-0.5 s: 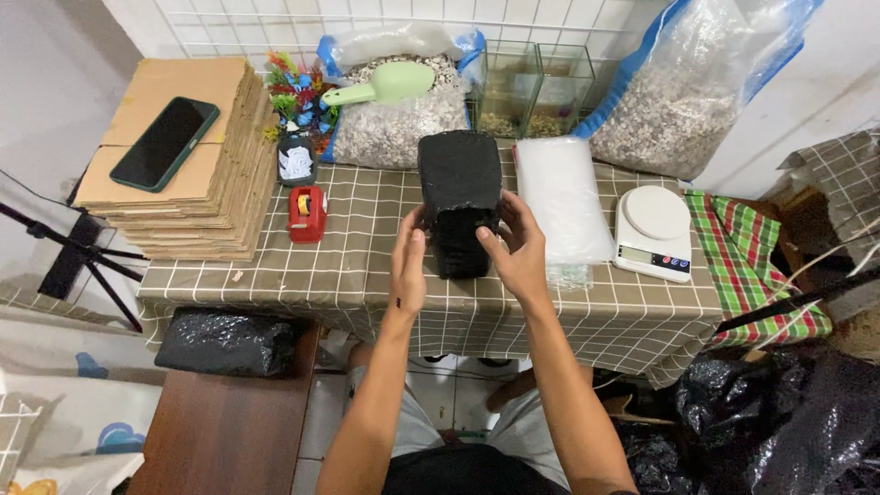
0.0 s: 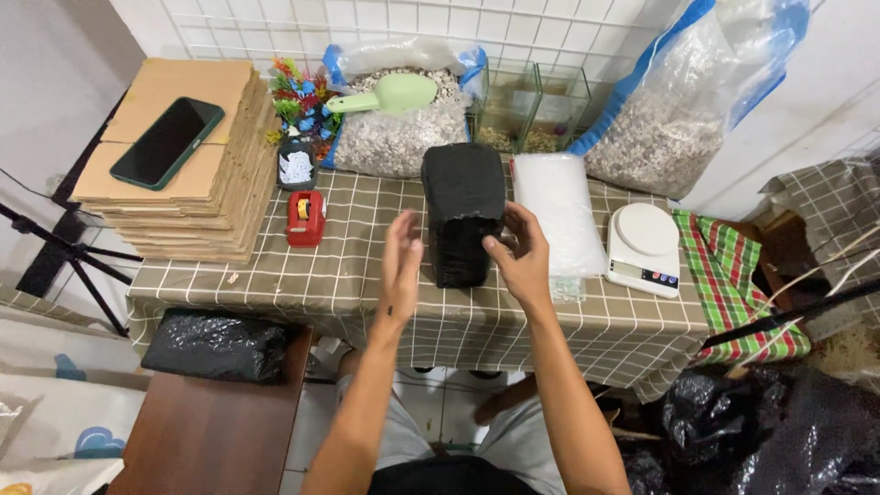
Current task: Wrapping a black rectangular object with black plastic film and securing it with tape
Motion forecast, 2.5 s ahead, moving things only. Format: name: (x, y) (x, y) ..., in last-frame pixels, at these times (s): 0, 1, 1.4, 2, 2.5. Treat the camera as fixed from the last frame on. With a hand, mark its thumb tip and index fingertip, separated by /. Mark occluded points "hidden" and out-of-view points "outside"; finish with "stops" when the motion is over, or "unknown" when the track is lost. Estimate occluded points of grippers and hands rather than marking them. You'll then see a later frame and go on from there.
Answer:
piece of clear tape: hidden hidden (303, 227) (312, 237) (433, 293)
left hand: (416, 239)/(409, 211) (302, 212)/(300, 227) (302, 216)/(302, 222) (306, 242)/(311, 245) (427, 292)/(438, 283)
right hand: (482, 237)/(507, 204) (548, 277)/(553, 252) (545, 283)/(547, 261) (523, 285)/(522, 270) (440, 302)/(434, 291)

